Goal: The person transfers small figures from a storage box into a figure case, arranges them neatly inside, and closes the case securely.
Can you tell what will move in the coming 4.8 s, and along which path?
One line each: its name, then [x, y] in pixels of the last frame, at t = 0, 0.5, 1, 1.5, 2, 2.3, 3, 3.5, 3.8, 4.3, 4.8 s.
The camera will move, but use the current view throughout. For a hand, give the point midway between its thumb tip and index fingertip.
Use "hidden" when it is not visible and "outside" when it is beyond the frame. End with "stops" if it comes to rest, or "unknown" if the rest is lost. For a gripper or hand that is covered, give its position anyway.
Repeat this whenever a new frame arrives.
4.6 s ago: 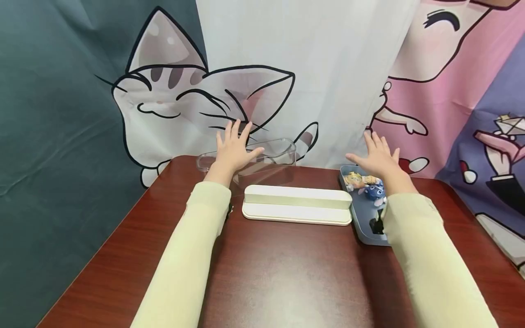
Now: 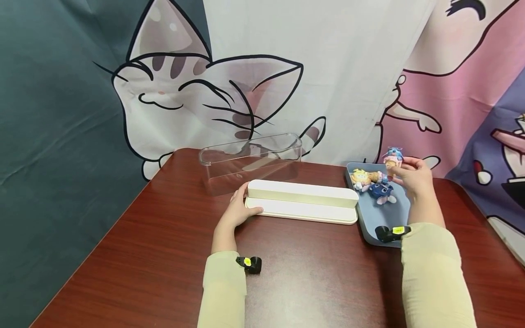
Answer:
small blue and pink ice-cream figure: [394, 159] [386, 161] [380, 161] [373, 162] [369, 162] [366, 161] [358, 166] [352, 164] [344, 164] [334, 164] [326, 165]
right hand: [395, 163] [388, 165] [382, 163] [374, 164] [370, 164] [366, 163] [359, 168] [352, 167] [346, 166] [335, 166] [325, 168]

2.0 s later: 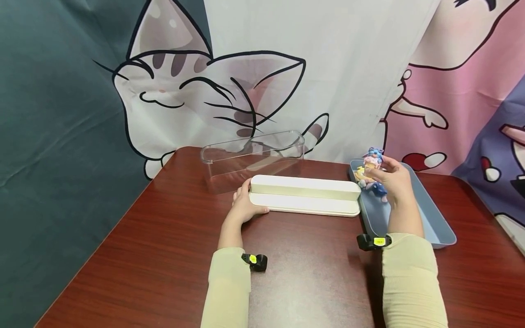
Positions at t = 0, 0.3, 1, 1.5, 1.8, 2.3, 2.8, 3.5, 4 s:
small blue and pink ice-cream figure: [373, 159] [370, 158] [362, 164] [356, 162] [348, 161] [337, 162] [330, 163] [315, 163] [306, 164]
right hand: [374, 162] [370, 161] [363, 166] [356, 165] [350, 164] [338, 164] [328, 166] [313, 164] [305, 166]

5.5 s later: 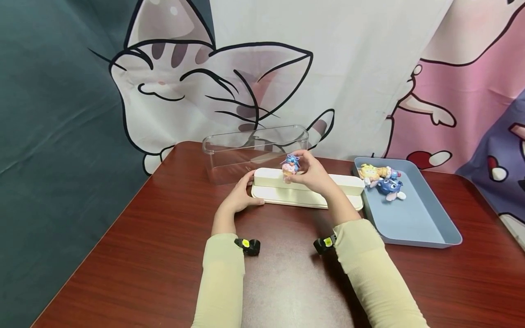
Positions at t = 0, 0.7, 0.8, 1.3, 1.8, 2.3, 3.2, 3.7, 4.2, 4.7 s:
small blue and pink ice-cream figure: [290, 166] [279, 170] [277, 170] [271, 176] [267, 180] stops
right hand: [287, 168] [276, 173] [275, 173] [268, 179] [264, 183] [263, 184] [262, 184] [262, 184] [263, 183] [305, 158]

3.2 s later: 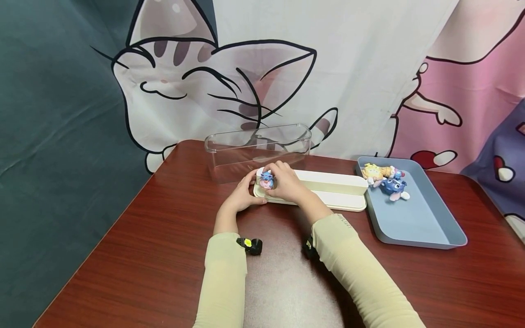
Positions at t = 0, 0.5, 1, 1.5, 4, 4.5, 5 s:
right hand: [264, 183] [264, 183] [265, 182] [307, 157] unknown

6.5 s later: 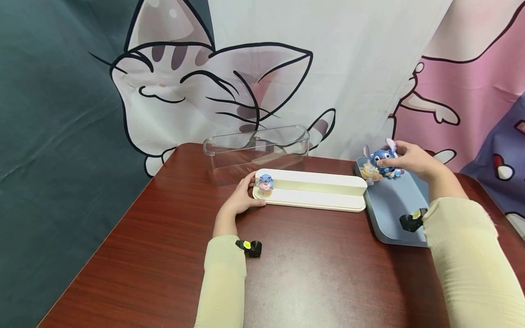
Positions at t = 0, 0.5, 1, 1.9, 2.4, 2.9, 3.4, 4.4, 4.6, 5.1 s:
blue big-eared Stitch figure: [383, 160] [373, 156] [361, 154] [344, 155] [338, 157] [329, 159] [322, 162] [305, 168] [304, 169] [301, 172]
right hand: [382, 157] [371, 154] [359, 153] [340, 153] [335, 155] [329, 158] [321, 161] [303, 166] [301, 167] [299, 170]

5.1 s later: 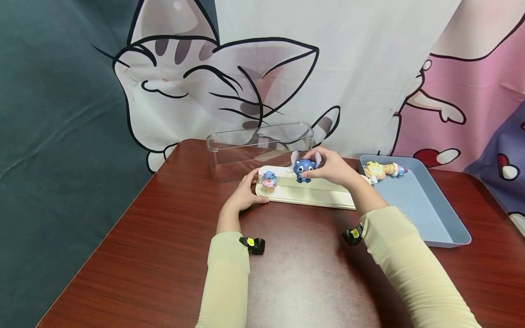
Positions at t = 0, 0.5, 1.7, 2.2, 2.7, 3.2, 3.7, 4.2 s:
blue big-eared Stitch figure: [305, 169] [303, 172] [300, 182] [297, 184] stops
right hand: [303, 167] [303, 171] [299, 182] [295, 184] stops

